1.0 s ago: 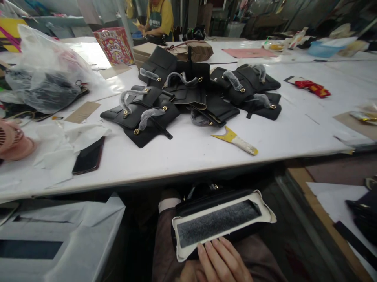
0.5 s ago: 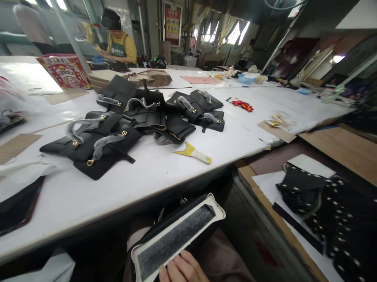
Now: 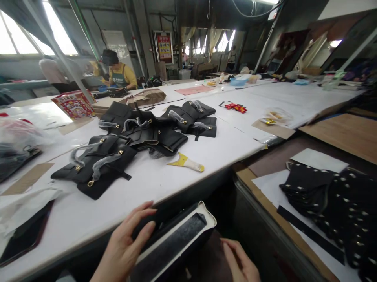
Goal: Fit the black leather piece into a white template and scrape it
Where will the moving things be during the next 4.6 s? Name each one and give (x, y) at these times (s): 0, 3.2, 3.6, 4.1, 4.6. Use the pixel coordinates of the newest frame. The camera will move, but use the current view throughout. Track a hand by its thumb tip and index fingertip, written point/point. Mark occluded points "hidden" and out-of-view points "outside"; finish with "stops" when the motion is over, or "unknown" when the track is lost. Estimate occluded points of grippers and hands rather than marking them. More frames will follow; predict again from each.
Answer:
black leather bag piece with white-edged panel: (174, 244) (200, 209) (199, 220) (193, 233) (195, 233)
yellow scraper: (186, 163) (186, 163) (183, 162) (242, 207) (231, 241)
left hand: (149, 225)/(153, 216) (208, 221)/(213, 216) (209, 232)/(214, 215) (211, 237)/(214, 217) (211, 236)/(211, 224)

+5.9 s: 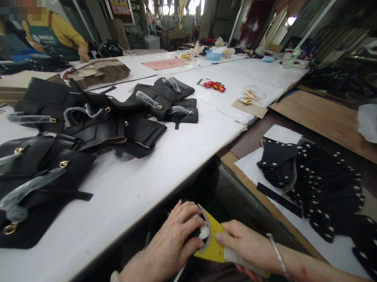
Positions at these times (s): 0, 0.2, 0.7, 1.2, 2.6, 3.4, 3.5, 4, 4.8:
black leather bag piece with white-edged panel: (186, 251) (185, 250) (184, 249) (183, 248) (172, 272) (171, 261) (173, 265) (174, 268) (181, 252)
yellow scraper: (221, 246) (220, 245) (220, 245) (219, 244) (249, 251) (216, 226) (216, 227) (226, 223) (201, 199)
left hand: (200, 244)/(208, 232) (197, 243)/(207, 232) (194, 242)/(201, 226) (192, 241)/(200, 218) (202, 233)/(194, 200) (191, 214)/(196, 208) (192, 216)/(198, 211) (190, 218)/(195, 213) (188, 215)/(187, 192)
right hand: (218, 236)/(218, 246) (216, 235)/(217, 247) (216, 234)/(218, 245) (215, 232)/(217, 243) (231, 245)/(220, 250) (206, 223)/(200, 213) (205, 223)/(200, 214) (221, 220)/(220, 238) (184, 193)/(196, 191)

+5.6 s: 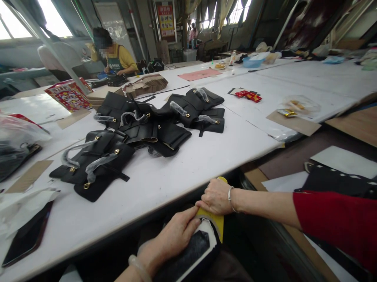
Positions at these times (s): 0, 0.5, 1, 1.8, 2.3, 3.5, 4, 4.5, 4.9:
black leather bag piece with white-edged panel: (188, 255) (185, 264) (178, 268) (178, 258) (181, 256) (186, 244) (171, 265) outside (149, 281)
yellow scraper: (216, 213) (217, 220) (217, 229) (229, 247) (222, 220) (218, 206) (193, 222) (161, 243) (127, 264)
left hand: (200, 219)/(204, 222) (202, 224)/(208, 220) (202, 224)/(207, 230) (202, 220)/(207, 215) (201, 219)/(209, 217) unknown
right hand: (197, 203)/(210, 203) (199, 205)/(212, 208) (201, 208)/(213, 216) (219, 216)/(229, 237) (210, 213)/(206, 208) (209, 212)/(209, 207) unknown

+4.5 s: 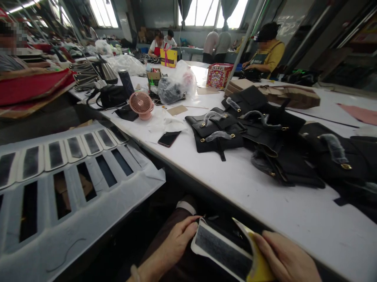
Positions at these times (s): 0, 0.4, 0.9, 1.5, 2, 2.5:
black leather bag piece with white-edged panel: (227, 252) (224, 246) (219, 241) (219, 245) (222, 252) (235, 264)
yellow scraper: (237, 234) (211, 213) (208, 206) (210, 212) (211, 219) (216, 233)
left hand: (198, 223)/(204, 217) (196, 221)/(183, 195) (197, 222)/(196, 203) (197, 225)/(200, 205) (197, 227)/(201, 209) (198, 224)/(206, 212)

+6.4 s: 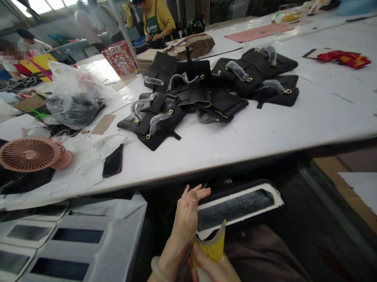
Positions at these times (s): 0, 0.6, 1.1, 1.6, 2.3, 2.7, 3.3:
black leather bag piece with white-edged panel: (233, 210) (237, 206) (243, 205) (248, 204) (257, 212) (246, 216) (240, 213)
yellow scraper: (211, 251) (214, 247) (217, 245) (219, 244) (235, 258) (293, 226) (268, 128)
left hand: (194, 188)/(214, 192) (197, 189)/(214, 194) (201, 191)/(215, 194) (210, 192)/(211, 188) (233, 198)/(211, 171) (230, 200)/(208, 171) (184, 225)/(188, 206)
right hand: (195, 243)/(187, 266) (197, 242)/(197, 272) unknown

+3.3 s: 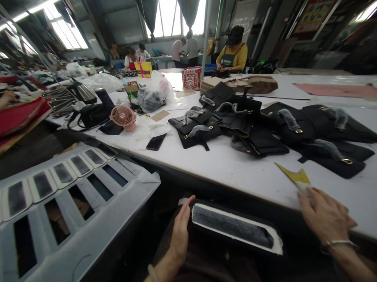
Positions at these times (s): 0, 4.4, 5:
black leather bag piece with white-edged panel: (234, 227) (225, 228) (227, 225)
left hand: (187, 205)/(194, 198) (195, 237)/(192, 201) (194, 224)/(192, 199)

